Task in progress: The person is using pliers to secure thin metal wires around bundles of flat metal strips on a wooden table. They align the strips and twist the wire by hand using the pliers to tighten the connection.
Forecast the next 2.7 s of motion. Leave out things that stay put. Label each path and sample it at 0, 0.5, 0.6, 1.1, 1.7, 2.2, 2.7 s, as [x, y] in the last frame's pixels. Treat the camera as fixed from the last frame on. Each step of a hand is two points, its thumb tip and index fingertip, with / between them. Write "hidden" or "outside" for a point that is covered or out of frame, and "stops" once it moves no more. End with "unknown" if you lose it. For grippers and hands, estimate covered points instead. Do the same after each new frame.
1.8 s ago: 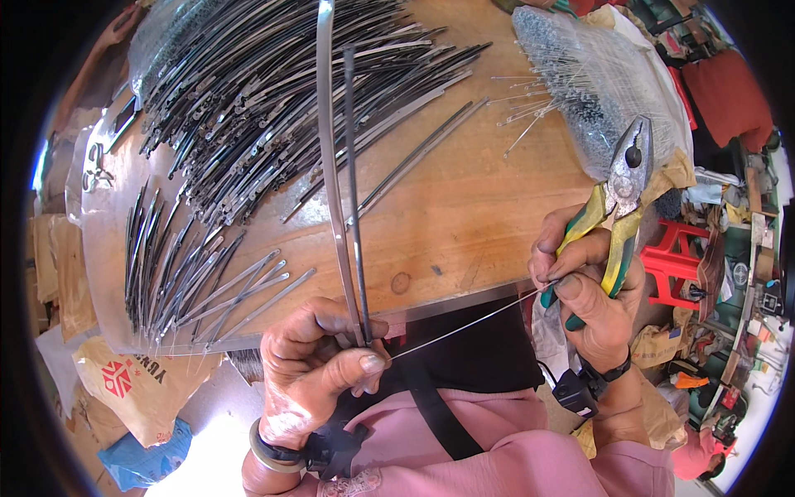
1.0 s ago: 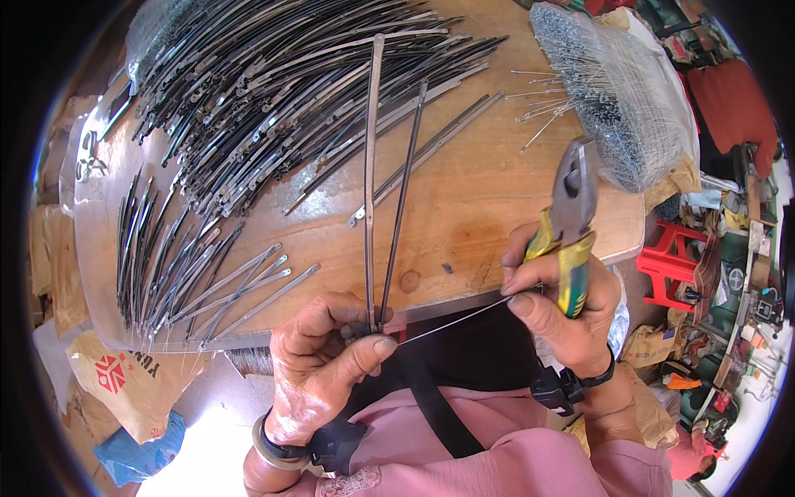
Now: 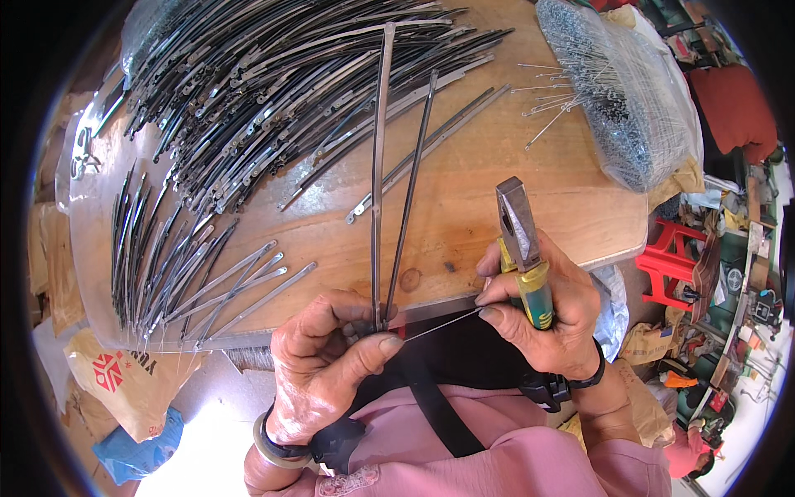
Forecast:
yellow and green pliers: [524, 255] [506, 260] [506, 259] [506, 256] stops
right hand: [481, 313]/[488, 293] [476, 312]/[481, 294] [476, 312]/[480, 293] [477, 311]/[481, 292] [477, 311]/[482, 293] [466, 319]/[478, 293] [464, 317]/[477, 292]

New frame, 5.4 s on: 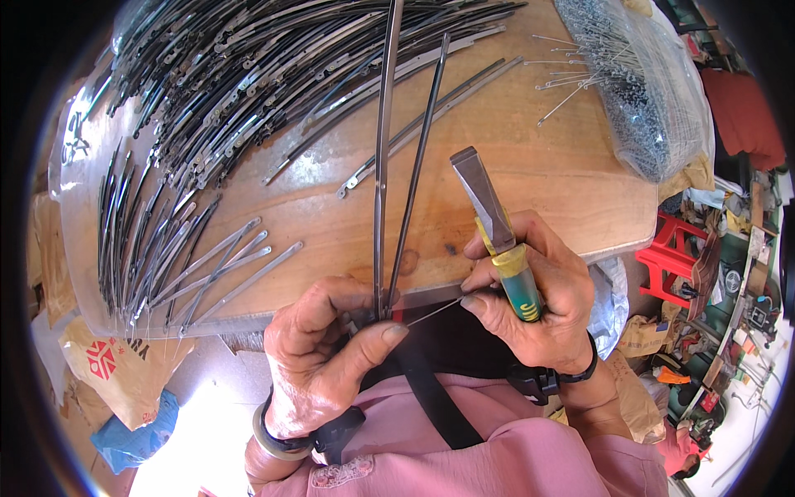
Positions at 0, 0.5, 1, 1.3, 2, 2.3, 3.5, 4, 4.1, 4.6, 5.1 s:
yellow and green pliers: [498, 239] [498, 238] [492, 232] [485, 237] [480, 256] [484, 273] [371, 361] [487, 327] [488, 331] [462, 262] [489, 337]
hinged pair of metal strips: [395, 184] [395, 183] [392, 181] [389, 188] [405, 231] [418, 255] [386, 291] [349, 311] [333, 316] [411, 319] [434, 364]
thin metal wire: [434, 313] [433, 311] [430, 311] [423, 317] [419, 338] [431, 347] [379, 399] hidden hidden hidden hidden
left hand: [398, 337]/[379, 306] [398, 337]/[381, 306] [392, 329]/[380, 306] [384, 330]/[377, 312] [384, 359]/[380, 333] [387, 371]/[386, 351] [387, 378]/[396, 363] [356, 360]/[361, 349] [360, 369]/[367, 354] [407, 376]/[399, 371] [381, 362]/[367, 356]
right hand: [471, 296]/[472, 270] [462, 301]/[472, 271] [454, 305]/[472, 275] [453, 311]/[464, 286] [457, 330]/[463, 308] [475, 329]/[482, 307] [453, 365]/[433, 347] [467, 383]/[477, 337] [467, 390]/[472, 340] [414, 372]/[415, 339] [484, 378]/[479, 343]

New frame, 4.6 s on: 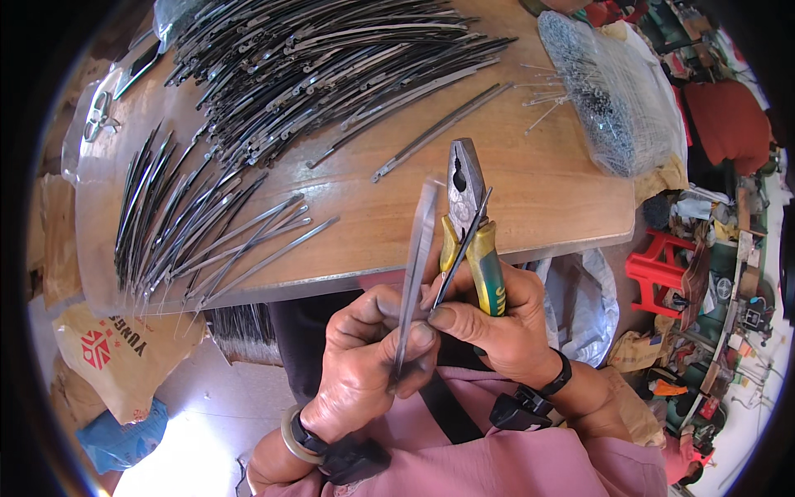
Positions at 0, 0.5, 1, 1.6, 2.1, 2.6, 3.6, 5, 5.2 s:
yellow and green pliers: [468, 230] [490, 306] [419, 318] [509, 204] [647, 140] [535, 133] [660, 199] [442, 271] [437, 274]
hinged pair of metal strips: [429, 276] [447, 319] [396, 320] [204, 229] [191, 228] hidden hidden hidden hidden
hinged pair of metal strips: [442, 127] [442, 127] [442, 127] [442, 127] [442, 127] [430, 129] [361, 221] [426, 243] [424, 243]
thin metal wire: hidden hidden hidden hidden hidden hidden [499, 282] [434, 320] [430, 321]
left hand: [425, 325]/[417, 324] [400, 321]/[389, 314] [357, 325]/[343, 323] [197, 272]/[172, 244] [185, 261]/[171, 226] [374, 164]/[375, 148] [396, 318]/[400, 292] [407, 355]/[408, 352] [404, 356]/[410, 346]
right hand: [431, 323]/[430, 298] [488, 347]/[483, 311] [450, 354]/[448, 319] [485, 247]/[500, 233] [604, 174]/[605, 172] [580, 153]/[595, 138] [617, 257]/[610, 232] [489, 303]/[485, 276] [486, 305]/[481, 280]

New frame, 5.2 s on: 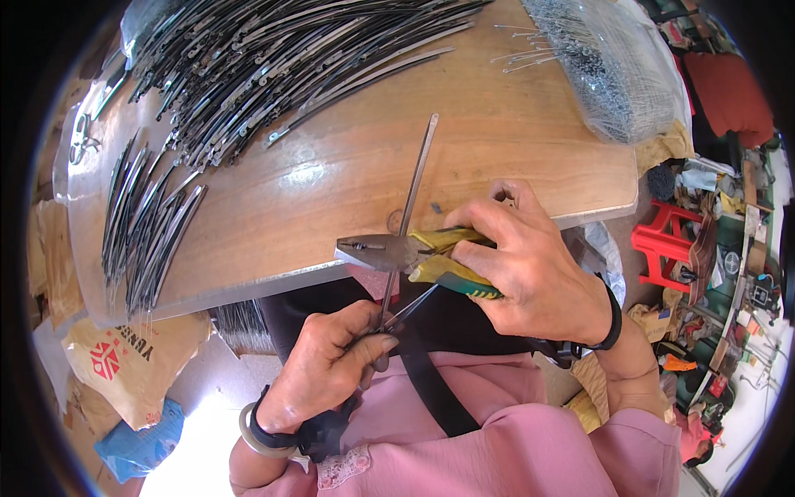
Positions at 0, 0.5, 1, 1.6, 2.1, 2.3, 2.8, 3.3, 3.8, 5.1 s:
yellow and green pliers: [419, 256] [395, 301] [478, 280] [450, 293] [484, 178] [487, 96] [730, 144] [632, 163] [616, 156] [538, 206]
hinged pair of metal strips: [405, 224] [395, 299] [447, 286] [441, 284] [166, 266] [206, 220] hidden hidden hidden hidden
hinged pair of metal strips: hidden hidden hidden hidden hidden hidden [359, 76] [347, 103] [295, 227] [386, 291]
thin metal wire: [415, 307] [386, 353] hidden hidden hidden hidden hidden hidden hidden hidden
thin metal wire: hidden hidden hidden hidden hidden hidden [653, 146] [521, 185] [480, 241] [453, 297]
left hand: [391, 345]/[397, 333] [400, 321]/[413, 293] [387, 301]/[385, 288] [372, 301]/[370, 298] [193, 304]/[186, 292] [181, 255]/[162, 226] [293, 134]/[290, 120] [279, 161]/[275, 154] [338, 296]/[343, 266] [405, 336]/[407, 324]
right hand: [474, 287]/[467, 260] [470, 314]/[453, 289] [485, 322]/[476, 283] [475, 338]/[474, 299] [495, 217]/[493, 177] [531, 118]/[534, 100] [680, 181]/[680, 162] [594, 200]/[591, 192] [615, 206]/[597, 200] [500, 279]/[499, 267]

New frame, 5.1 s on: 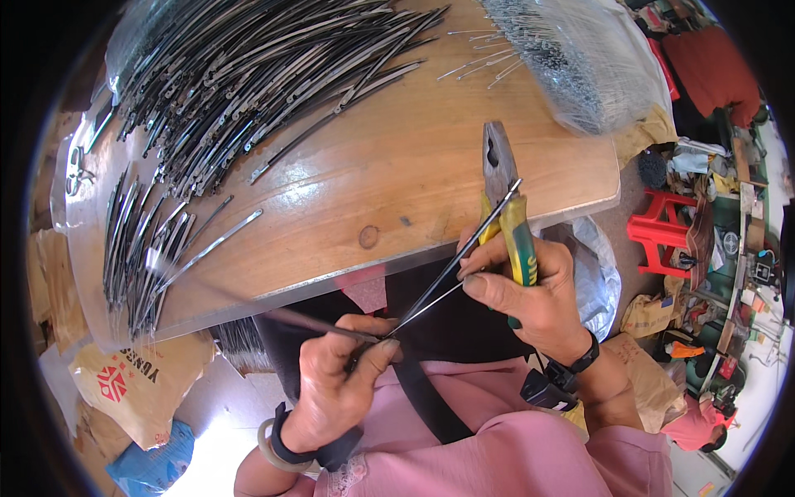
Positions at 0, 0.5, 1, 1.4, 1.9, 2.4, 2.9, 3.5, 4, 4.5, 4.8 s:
yellow and green pliers: [504, 211] [450, 264] [419, 266] [388, 304] [470, 292] [430, 311] [470, 128] hidden [634, 183] [590, 192] [520, 237]
hinged pair of metal strips: [366, 304] [359, 275] [332, 290] [380, 271] [439, 292] [431, 283] [206, 280] hidden hidden hidden hidden
hinged pair of metal strips: [343, 104] [343, 104] [343, 104] [343, 104] [343, 104] [343, 104] [343, 104] [367, 81] [329, 169] [316, 248] [371, 256]
thin metal wire: [429, 307] [423, 317] [412, 321] hidden hidden hidden hidden hidden hidden hidden hidden
thin metal wire: hidden hidden hidden hidden hidden hidden hidden [704, 126] [539, 196] [456, 318] [436, 296]
left hand: [387, 347]/[388, 335] [387, 352]/[390, 346] [364, 352]/[380, 322] [382, 306]/[404, 310] [376, 318]/[367, 302] [356, 315]/[347, 312] [175, 323]/[162, 315] [334, 112]/[328, 101] [284, 265]/[278, 262] [363, 346]/[369, 317] [391, 342]/[394, 330]
right hand: [471, 287]/[470, 274] [473, 303]/[476, 278] [475, 303]/[458, 271] [447, 316]/[437, 284] [468, 336]/[461, 277] [452, 352]/[443, 314] [502, 164]/[508, 142] [696, 145]/[701, 130] [602, 209]/[597, 203] [570, 254]/[561, 245] [508, 273]/[506, 245]

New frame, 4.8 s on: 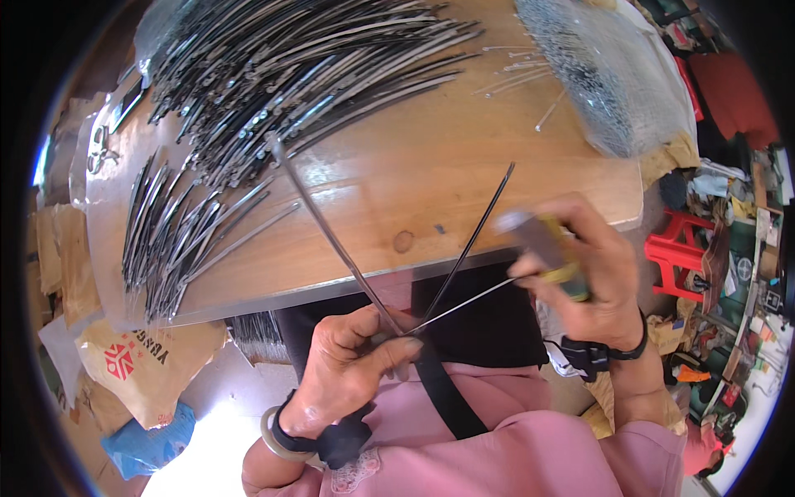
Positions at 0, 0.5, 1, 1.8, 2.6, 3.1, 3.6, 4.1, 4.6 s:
yellow and green pliers: [547, 252] [431, 287] [475, 304] [462, 322] [404, 318] [404, 303] [413, 304] [516, 163] [703, 165]
hinged pair of metal strips: [400, 261] [357, 287] [404, 271] [451, 314] [285, 249] [292, 234] [299, 225] [215, 226] hidden
thin metal wire: [462, 304] [424, 335] hidden hidden hidden hidden hidden hidden hidden
thin metal wire: [550, 111] [550, 111] [550, 111] [550, 111] [550, 111] [550, 111] [550, 111] [577, 105] [629, 174]
left hand: [414, 346]/[417, 335] [375, 350]/[400, 325] [398, 306]/[410, 318] [392, 330]/[393, 323] [326, 242]/[344, 236] [342, 237]/[357, 233] [342, 235]/[355, 233] [186, 266]/[171, 244] [298, 169]/[298, 145]
right hand: [532, 287]/[532, 259] [500, 305]/[484, 284] [497, 314]/[504, 292] [489, 356]/[481, 321] [426, 354]/[416, 319] [424, 337]/[425, 304] [437, 344]/[439, 311] [555, 177]/[560, 165] [672, 206]/[670, 192]

